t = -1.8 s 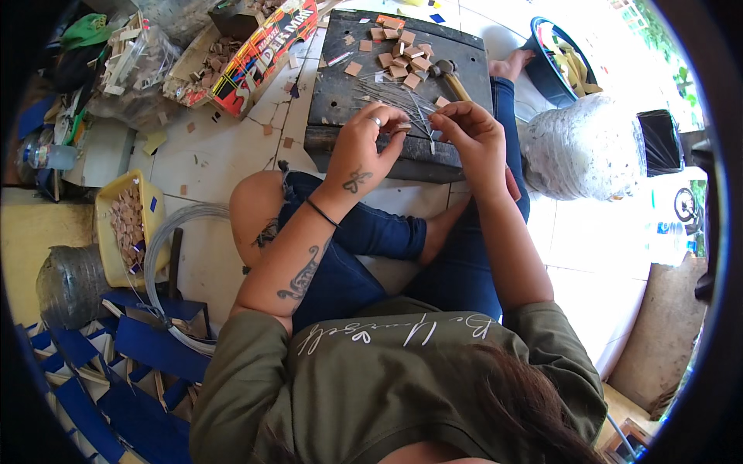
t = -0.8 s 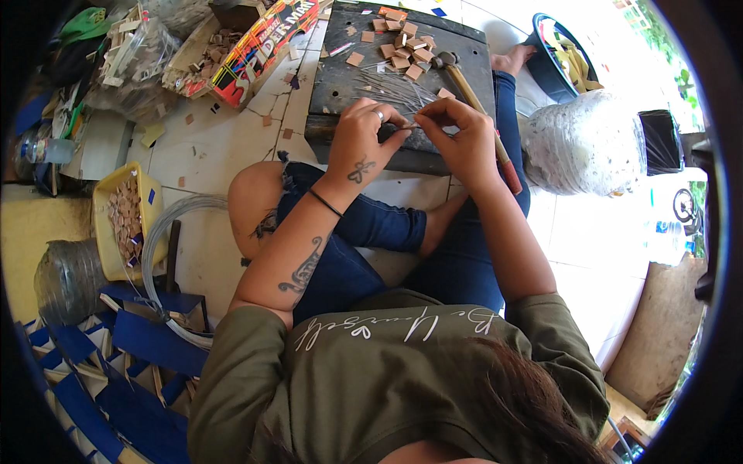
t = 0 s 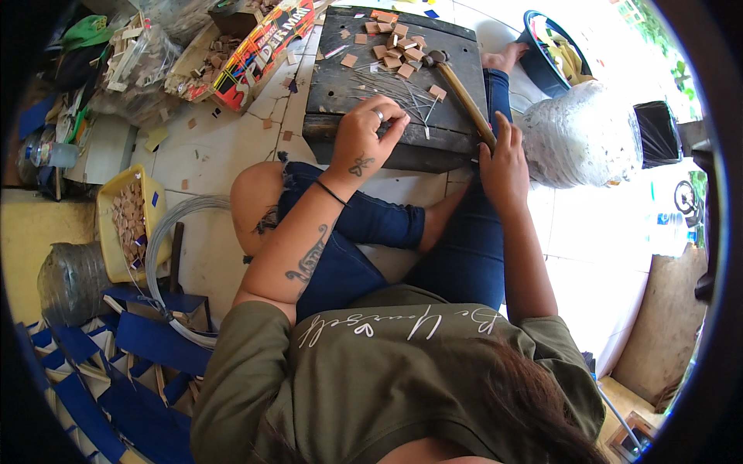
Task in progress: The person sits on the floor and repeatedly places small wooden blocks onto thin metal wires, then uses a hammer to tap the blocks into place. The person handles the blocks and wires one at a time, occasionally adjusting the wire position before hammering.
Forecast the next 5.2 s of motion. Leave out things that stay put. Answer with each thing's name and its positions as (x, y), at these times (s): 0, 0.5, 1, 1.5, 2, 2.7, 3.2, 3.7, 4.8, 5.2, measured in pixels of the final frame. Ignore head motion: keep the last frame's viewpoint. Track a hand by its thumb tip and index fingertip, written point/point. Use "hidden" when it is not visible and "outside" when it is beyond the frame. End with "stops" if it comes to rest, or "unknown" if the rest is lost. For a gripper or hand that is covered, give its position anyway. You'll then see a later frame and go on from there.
wooden-handled hammer: (468, 104) (467, 137) (463, 147) (479, 119) (466, 107) (466, 107) (466, 107) (466, 107) (476, 136) (465, 146)
small square wooden block: hidden hidden hidden hidden (426, 133) (432, 138) (408, 119) hidden hidden hidden
thin metal wire: hidden hidden hidden hidden hidden (435, 134) (413, 116) hidden hidden hidden
left hand: (406, 119)/(400, 120) (404, 117)/(399, 118) (405, 116)/(399, 117) (404, 114)/(402, 113) (423, 149)/(419, 142) (427, 150)/(421, 150) (405, 124)/(403, 118) (406, 118)/(402, 116) (402, 112)/(399, 113) (403, 112)/(400, 114)
right hand: (485, 142)/(500, 113) (502, 207)/(497, 168) (505, 214)/(498, 175) (506, 173)/(510, 137) (431, 140)/(438, 128) (442, 131)/(431, 137) (420, 105)/(424, 102) (421, 113)/(430, 99) (506, 219)/(505, 183) (501, 216)/(498, 181)

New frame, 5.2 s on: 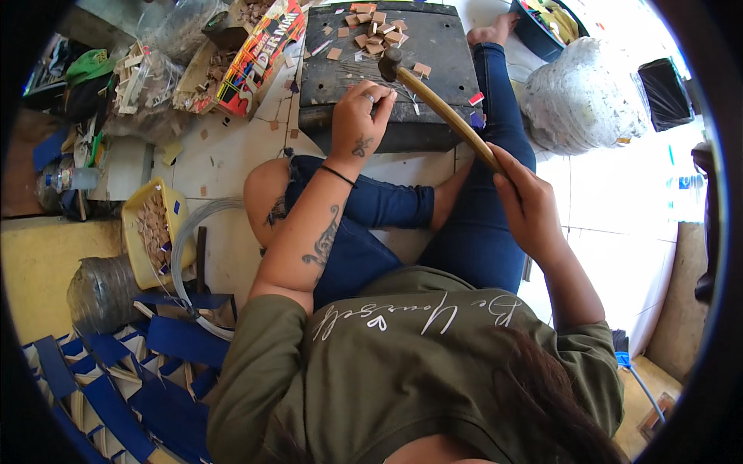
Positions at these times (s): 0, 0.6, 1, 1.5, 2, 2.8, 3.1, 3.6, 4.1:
wooden-handled hammer: (446, 113) (447, 100) (460, 64) (437, 46) stops
small square wooden block: hidden hidden hidden hidden hidden hidden (380, 69) (391, 105) (393, 106)
thin metal wire: hidden hidden hidden hidden hidden (409, 75) (417, 73) (401, 100) (398, 101)
left hand: (392, 94)/(389, 96) (394, 95)/(389, 96) (369, 93)/(368, 90) (130, 227)/(129, 228) (195, 115)/(180, 104) (383, 36)/(380, 30) (373, 74)/(379, 60) (385, 112)/(387, 100) (385, 111)/(384, 103)
right hand: (499, 180)/(491, 145) (497, 180)/(491, 145) (490, 112)/(487, 87) (408, 80)/(413, 67) (395, 67)/(400, 64) (417, 82)/(417, 74) (428, 75)/(427, 71) (407, 94)/(409, 87) (401, 94)/(403, 85)

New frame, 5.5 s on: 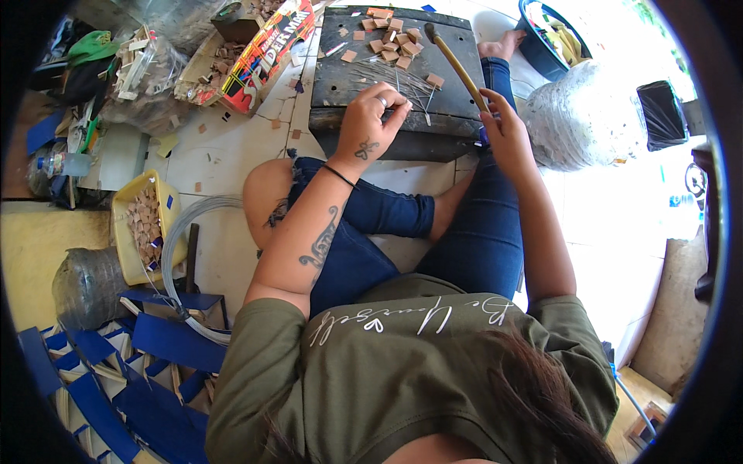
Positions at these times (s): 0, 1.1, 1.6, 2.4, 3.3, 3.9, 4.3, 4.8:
wooden-handled hammer: (463, 77) (463, 132) (459, 137) (476, 79) (458, 67) stops
thin metal wire: hidden hidden hidden hidden hidden (450, 79) (423, 87) (408, 108)
left hand: (407, 107)/(401, 108) (406, 107)/(400, 108) (404, 107)/(399, 108) (398, 104)/(396, 102) (207, 93)/(195, 78) (393, 38)/(383, 38) (392, 108)/(395, 99) (398, 118)/(396, 109)
right hand: (482, 111)/(482, 86) (500, 201)/(497, 161) (495, 202)/(490, 162) (493, 122)/(495, 96) (406, 76)/(414, 77) (450, 88)/(445, 76) (434, 94)/(434, 93) (411, 99)/(415, 94)

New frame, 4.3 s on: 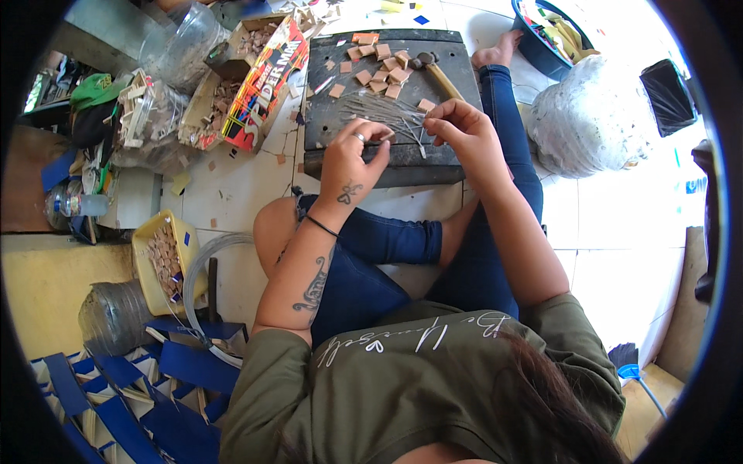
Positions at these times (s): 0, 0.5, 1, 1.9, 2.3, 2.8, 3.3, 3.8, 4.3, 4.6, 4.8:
wooden-handled hammer: (452, 90) (452, 90) (452, 90) (452, 90) (461, 100) (453, 146) (452, 158) (450, 161) (461, 124) stops
small square wooden block: (383, 139) (395, 143) (396, 142) (394, 135) hidden hidden hidden hidden (399, 166) (409, 204) (405, 190)
thin metal wire: (414, 117) (402, 140) (401, 139) hidden hidden hidden hidden hidden (400, 156) (416, 172) (418, 165)
left hand: (386, 142)/(387, 132) (393, 150)/(390, 142) (394, 150)/(391, 144) (397, 139)/(394, 136) (398, 139)/(393, 140) (395, 139)/(391, 141) (396, 141)/(389, 143) (397, 141)/(389, 144) (397, 151)/(400, 156) (413, 182)/(421, 182) (419, 187)/(417, 175)
right hand: (426, 123)/(427, 121) (404, 131)/(408, 124) (403, 131)/(408, 124) (401, 131)/(408, 122) (480, 135)/(483, 113) (505, 211)/(498, 170) (504, 216)/(495, 176) (503, 216)/(495, 176) (474, 154)/(480, 127) (417, 165)/(423, 159) (421, 154)/(427, 153)

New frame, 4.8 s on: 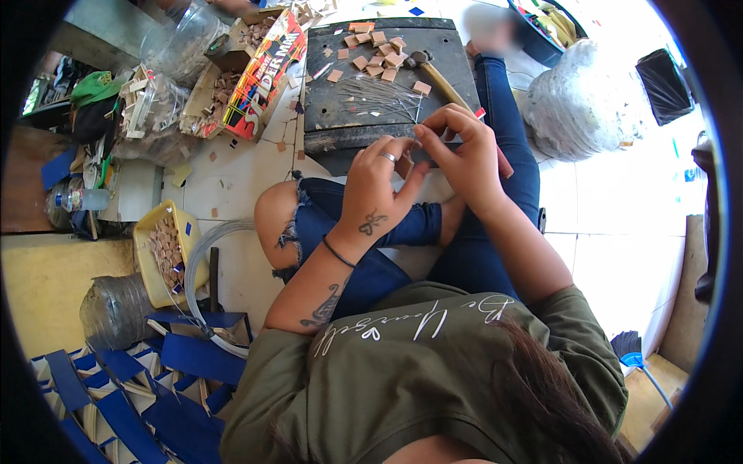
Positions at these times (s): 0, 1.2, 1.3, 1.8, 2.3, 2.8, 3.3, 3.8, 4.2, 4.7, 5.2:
wooden-handled hammer: (453, 95) (453, 95) (456, 102) (456, 111) (454, 130) (451, 127) (465, 93) (439, 75) stops
left hand: (416, 163)/(414, 151) (400, 122)/(396, 120) (398, 121)/(395, 120) (398, 115)/(394, 119) (396, 114)/(392, 119) (398, 116)/(392, 119) (400, 115)/(394, 118) (164, 202)/(164, 203) (181, 161)/(163, 151) (366, 65)/(356, 59) (381, 124)/(379, 112)
right hand: (417, 130)/(422, 130) (446, 120)/(461, 92) (466, 137)/(476, 103) (494, 175)/(486, 145) (494, 192)/(485, 151) (495, 190)/(488, 149) (495, 154)/(493, 120) (425, 113)/(423, 88) (399, 95)/(402, 95) (424, 102)/(417, 84) (427, 120)/(418, 107)

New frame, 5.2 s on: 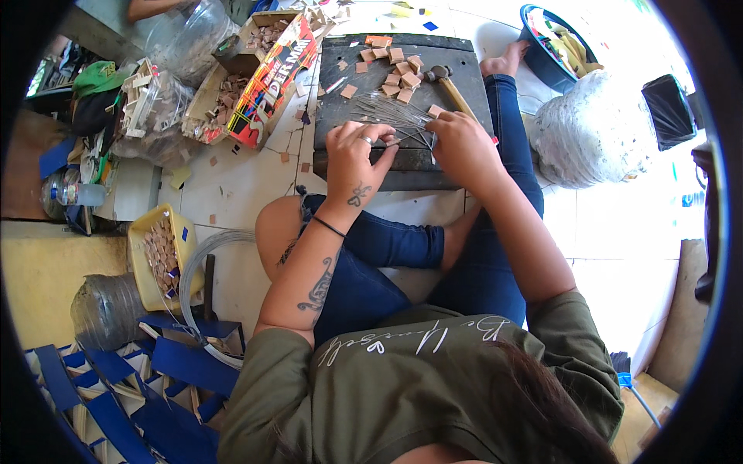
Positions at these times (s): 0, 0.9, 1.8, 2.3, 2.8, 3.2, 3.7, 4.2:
wooden-handled hammer: (462, 106) (462, 106) (462, 106) (462, 106) (462, 106) (470, 113) (458, 150) (458, 148)
small square wooden block: (391, 140) (393, 141) (401, 146) (401, 145) (399, 134) (406, 138) (402, 138) (400, 138)
thin metal wire: hidden (418, 122) (409, 146) (407, 144) hidden hidden hidden hidden
right hand: (438, 144)/(430, 130) (432, 128)/(429, 120) (412, 136)/(418, 131) (406, 138)/(411, 131) (404, 136)/(409, 124) (487, 150)/(496, 129) (496, 215)/(488, 170) (497, 211)/(489, 165)

